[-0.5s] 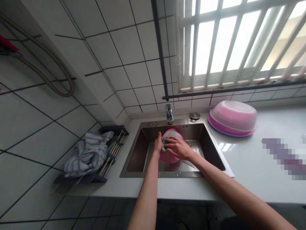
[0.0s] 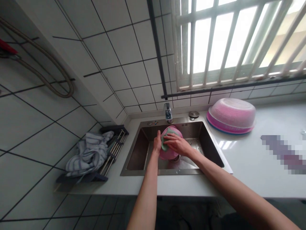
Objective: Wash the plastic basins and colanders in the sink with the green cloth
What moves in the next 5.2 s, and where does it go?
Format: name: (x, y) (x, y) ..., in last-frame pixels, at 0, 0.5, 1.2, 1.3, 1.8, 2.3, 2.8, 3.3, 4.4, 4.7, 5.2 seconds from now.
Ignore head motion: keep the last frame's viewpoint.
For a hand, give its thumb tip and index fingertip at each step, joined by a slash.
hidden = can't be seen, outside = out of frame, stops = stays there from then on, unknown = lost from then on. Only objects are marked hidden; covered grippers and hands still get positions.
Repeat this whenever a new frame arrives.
small pink plastic colander: (171, 143) (172, 145) (171, 152) (171, 148) (172, 146) (173, 146) (173, 146) (172, 144) (174, 151) (173, 150) (172, 147)
green cloth: (166, 141) (168, 136) (167, 145) (169, 141) (168, 138) (170, 137) (174, 136) (172, 135) (169, 143) (170, 139) (171, 137)
left hand: (161, 130)/(166, 139) (166, 132)/(168, 138) (168, 133)/(171, 137) (168, 134)/(170, 136) (165, 134)/(168, 137) (166, 134)/(169, 137) (167, 134)/(169, 139) (163, 133)/(166, 136) stops
right hand: (169, 145)/(164, 143) (172, 138)/(168, 136) (171, 144)/(164, 143) (173, 140)/(167, 139) (173, 138)/(168, 135) (174, 138)/(169, 135) (177, 136)/(171, 133) (175, 139)/(169, 136) (169, 149)/(164, 146) (171, 143)/(167, 138) (171, 143)/(167, 139)

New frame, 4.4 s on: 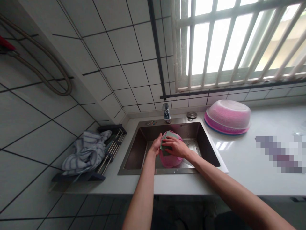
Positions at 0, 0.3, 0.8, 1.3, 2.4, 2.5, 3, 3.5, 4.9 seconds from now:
small pink plastic colander: (171, 151) (170, 149) (170, 146) (171, 144) (170, 149) (170, 148) (171, 144) stops
green cloth: (166, 143) (168, 139) (168, 137) (171, 136) (167, 139) (169, 139) (170, 135) stops
right hand: (166, 149)/(162, 146) (169, 142)/(165, 138) (169, 142)/(164, 138) (168, 145)/(163, 141) (166, 146)/(162, 141) (166, 147)/(161, 143) (166, 147)/(160, 144) (169, 144)/(163, 140) (163, 152)/(158, 151)

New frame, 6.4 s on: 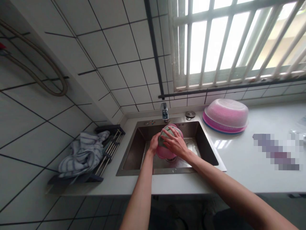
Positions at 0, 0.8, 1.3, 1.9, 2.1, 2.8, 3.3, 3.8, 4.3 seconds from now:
small pink plastic colander: (170, 142) (169, 144) (170, 143) (171, 145) (169, 150) (169, 144) stops
left hand: (160, 133)/(163, 133) (161, 133)/(164, 134) (161, 131)/(166, 134) (167, 137)/(169, 137) (163, 133)/(166, 136) (160, 132)/(161, 133) (160, 132)/(162, 132) (161, 133)/(163, 133) (163, 132)/(165, 134)
right hand: (165, 142)/(160, 136) (171, 136)/(167, 131) (172, 134)/(168, 129) (173, 136)/(169, 131) (167, 144)/(161, 139) (164, 147)/(157, 144) (166, 143)/(160, 139) (167, 142)/(162, 136) (170, 136)/(166, 130)

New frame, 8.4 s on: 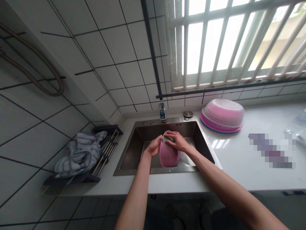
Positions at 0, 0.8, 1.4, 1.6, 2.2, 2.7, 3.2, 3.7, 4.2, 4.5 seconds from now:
small pink plastic colander: (169, 150) (168, 145) (167, 145) (167, 146) (167, 144) (167, 144) (167, 145) (166, 144) (168, 146) (165, 150)
green cloth: (166, 139) (168, 137) (166, 140) (165, 140) (170, 136) (166, 135) (166, 136) (166, 136) (173, 136) (169, 137)
left hand: (164, 135)/(166, 138) (159, 135)/(161, 137) (158, 134)/(159, 137) (159, 135)/(160, 137) (157, 135)/(159, 137) (157, 133)/(159, 134) (156, 133)/(160, 134) (158, 133)/(160, 134) (165, 136)/(167, 137) (160, 134)/(165, 138)
right hand: (166, 142)/(163, 136) (162, 147)/(156, 145) (160, 148)/(155, 144) (166, 138)/(162, 133) (170, 134)/(167, 129) (167, 137)/(164, 132) (159, 149)/(153, 147) (162, 146)/(157, 140) (173, 133)/(171, 129) (169, 137)/(167, 133)

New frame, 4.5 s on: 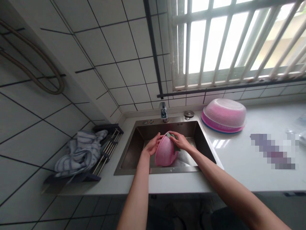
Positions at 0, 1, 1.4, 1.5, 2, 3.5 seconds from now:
small pink plastic colander: (166, 149) (169, 145) (167, 144) (168, 145) (168, 143) (165, 139)
green cloth: (170, 137) (171, 138) (167, 137) (168, 137) (169, 135) (163, 132)
left hand: (161, 133)/(166, 137) (159, 135)/(161, 137) (158, 135)/(160, 137) (159, 135)/(160, 138) (159, 130)/(161, 137) (148, 134)/(152, 137)
right hand: (170, 137)/(168, 132) (170, 135)/(165, 131) (164, 142)/(159, 140) (169, 135)/(165, 132) (160, 146)/(155, 143) (160, 148)/(154, 138)

